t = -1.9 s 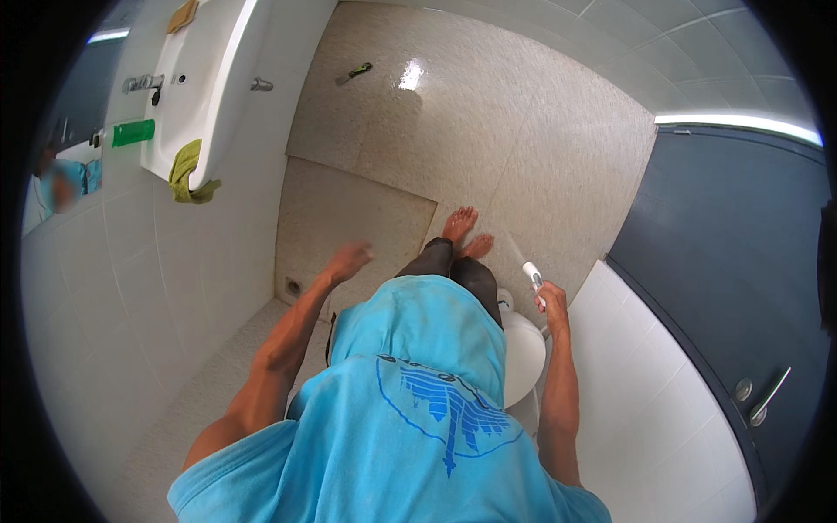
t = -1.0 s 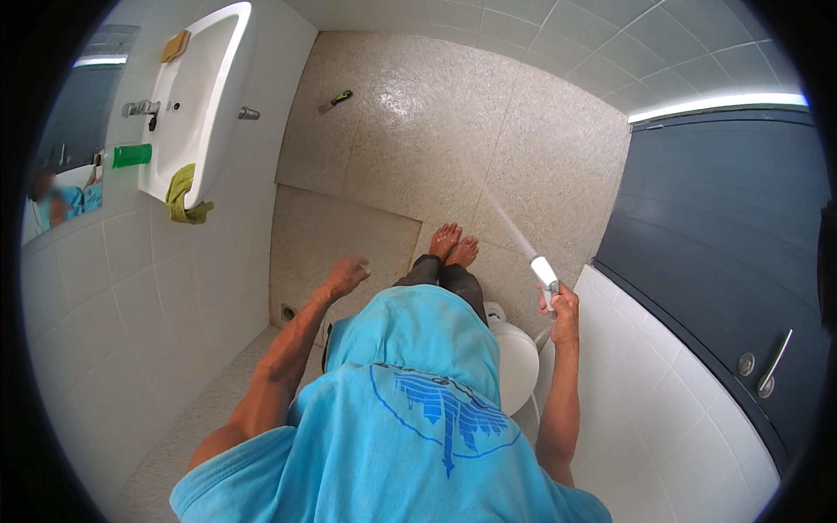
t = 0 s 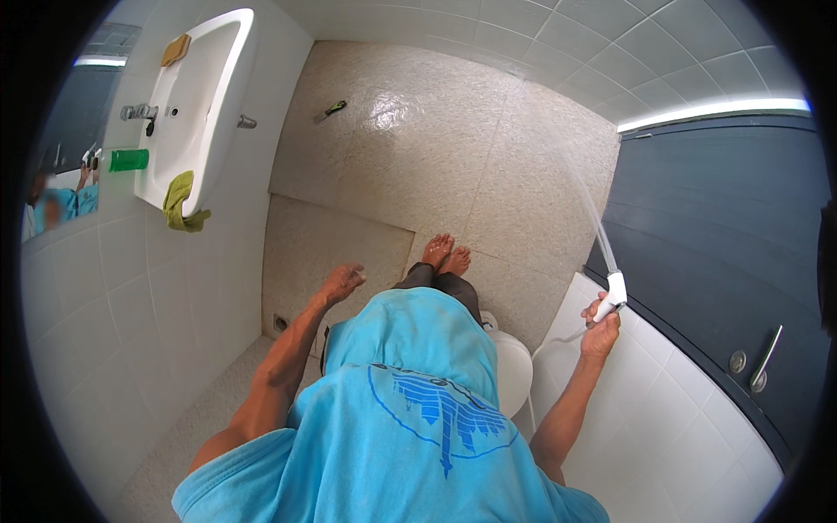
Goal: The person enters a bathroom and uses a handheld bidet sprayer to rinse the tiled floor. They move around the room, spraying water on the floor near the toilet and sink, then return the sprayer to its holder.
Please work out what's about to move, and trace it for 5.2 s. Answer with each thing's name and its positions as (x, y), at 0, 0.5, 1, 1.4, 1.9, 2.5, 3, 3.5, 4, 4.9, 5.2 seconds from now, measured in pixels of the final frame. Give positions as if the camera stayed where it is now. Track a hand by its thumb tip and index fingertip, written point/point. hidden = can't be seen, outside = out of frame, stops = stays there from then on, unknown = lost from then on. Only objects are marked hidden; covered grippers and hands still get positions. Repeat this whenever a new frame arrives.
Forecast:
white handheld bidet sprayer: (615, 295) (589, 296) (634, 310) (537, 285) (544, 278) (540, 250) (545, 236) (554, 228) (551, 228) (579, 228) (591, 234)
left hand: (362, 277)/(360, 269) (364, 272)/(363, 264) (365, 265)/(364, 257) (368, 266)/(366, 258) (364, 276)/(362, 268) (360, 280)/(355, 273) (387, 276)/(383, 269) (370, 270)/(366, 265) (351, 279)/(347, 278) (205, 175)/(198, 165) (215, 173)/(205, 165)
right hand: (617, 315)/(601, 295) (595, 315)/(576, 299) (632, 323)/(624, 309) (547, 305)/(530, 295) (554, 292)/(538, 287) (549, 258)/(532, 260) (555, 242)/(540, 246) (566, 233)/(547, 238) (566, 233)/(544, 240) (592, 233)/(572, 237) (605, 238)/(585, 243)

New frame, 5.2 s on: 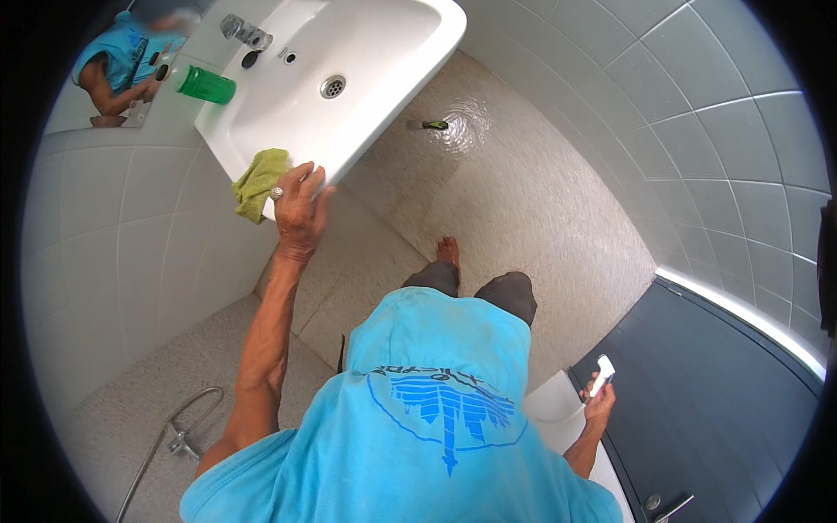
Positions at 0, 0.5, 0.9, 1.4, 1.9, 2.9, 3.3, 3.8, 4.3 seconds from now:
white handheld bidet sprayer: (604, 373) (584, 350) (564, 338) (574, 346) (568, 346) hidden hidden (566, 333) (563, 336)
left hand: (329, 187)/(322, 171) (334, 189)/(323, 173) (324, 180)/(314, 167) (294, 175)/(299, 177) (293, 170)/(301, 175) (293, 171)/(300, 179) (295, 172)/(300, 181) stops
right hand: (613, 381)/(596, 376) (593, 358)/(575, 355) (574, 343)/(557, 342) (584, 353)/(566, 351) (578, 350)/(560, 350) (574, 338)/(560, 342) (581, 327)/(567, 334) (568, 339)/(554, 340) (569, 337)/(555, 341)

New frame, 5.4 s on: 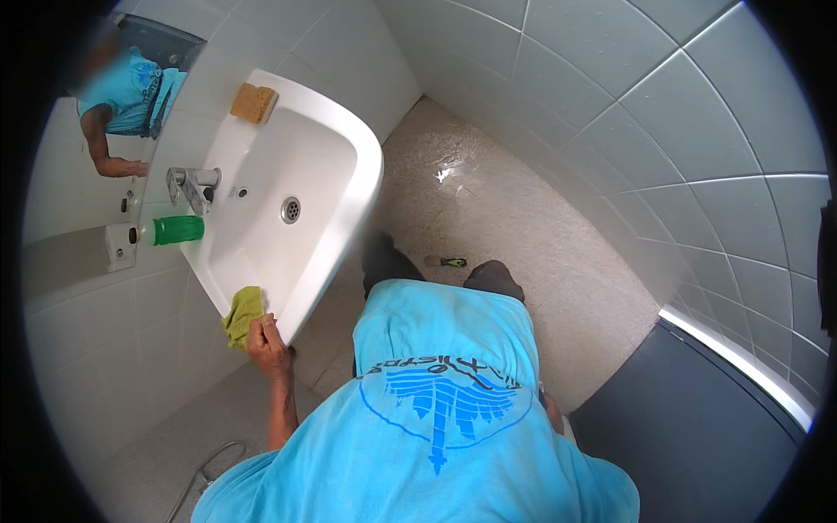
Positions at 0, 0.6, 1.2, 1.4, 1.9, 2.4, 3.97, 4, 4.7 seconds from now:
white handheld bidet sprayer: (541, 390) (545, 401) (543, 420) (551, 423) (561, 434) hidden hidden hidden hidden
right hand: (541, 394)/(533, 396) (555, 404)/(537, 406) (532, 427)/(537, 421) (539, 429)/(544, 423) (546, 424)/(553, 416) (552, 404)/(557, 396) (560, 386)/(564, 379) (560, 385)/(564, 378) (564, 396)/(567, 390)

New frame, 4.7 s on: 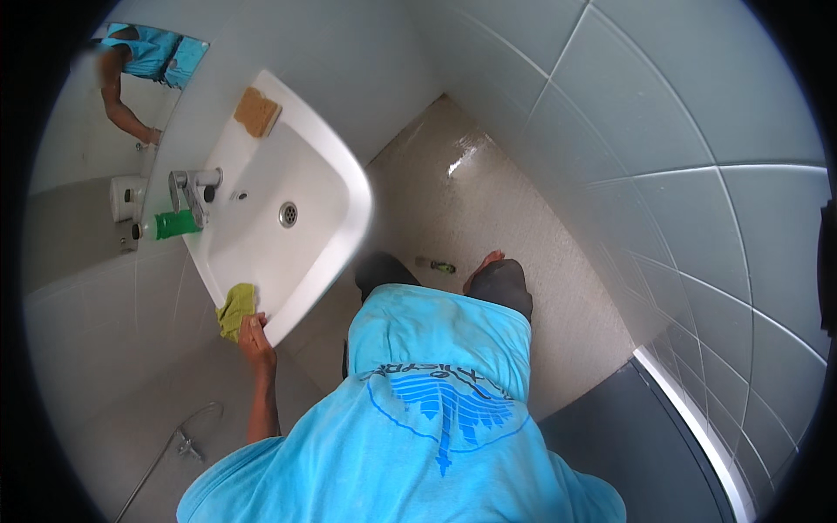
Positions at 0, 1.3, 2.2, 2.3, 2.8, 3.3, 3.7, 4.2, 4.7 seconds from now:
white handheld bidet sprayer: hidden (509, 436) (494, 458) (508, 457) (513, 475) (515, 493) (515, 498) (519, 489) (524, 478)
left hand: (253, 320)/(263, 320) (256, 307)/(262, 301) (252, 296)/(256, 288) stops
right hand: (519, 418)/(523, 413) (523, 441)/(507, 431) (504, 471)/(491, 450) (514, 474)/(504, 449) (510, 488)/(510, 468) (510, 504)/(511, 484) (509, 509)/(510, 490) (512, 501)/(516, 481) (519, 491)/(521, 471)

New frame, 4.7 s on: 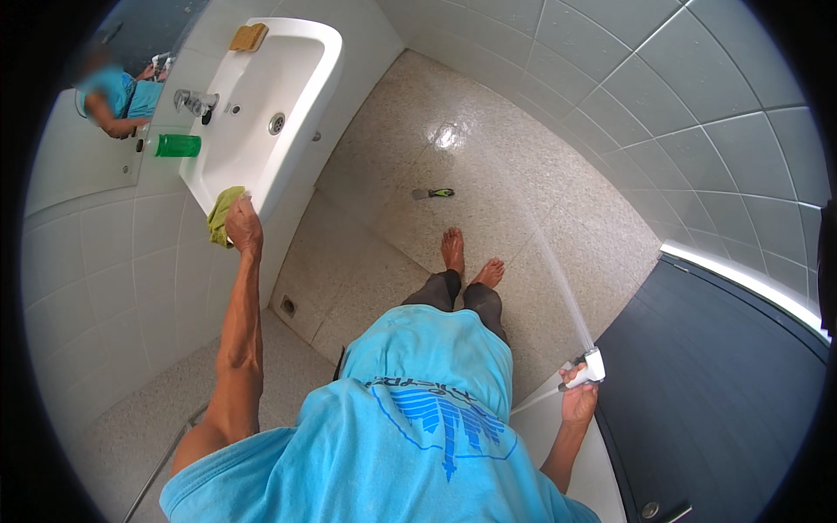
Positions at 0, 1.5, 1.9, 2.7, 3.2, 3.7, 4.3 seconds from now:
white handheld bidet sprayer: (591, 370) (588, 353) (579, 342) (613, 372) (621, 359) (617, 352) (612, 352)
right hand: (591, 387)/(585, 365) (592, 368)/(583, 352) (585, 355)/(574, 342) (616, 386)/(608, 365) (623, 373)/(614, 354) (620, 367)/(611, 349) (616, 365)/(606, 347)

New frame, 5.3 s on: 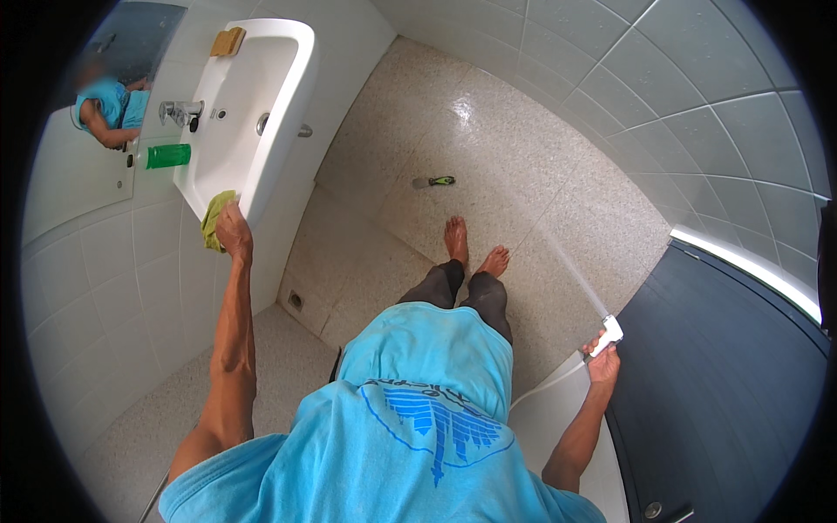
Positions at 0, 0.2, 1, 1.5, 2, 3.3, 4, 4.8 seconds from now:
white handheld bidet sprayer: (609, 335) (600, 330) (568, 313) (583, 318) (575, 314) (597, 324) (590, 320) (586, 334)
right hand: (616, 348)/(602, 333) (609, 342)/(595, 329) (576, 321)/(560, 315) (592, 329)/(575, 316) (585, 324)/(569, 313) (602, 339)/(591, 320) (597, 335)/(583, 318) (593, 341)/(582, 333)

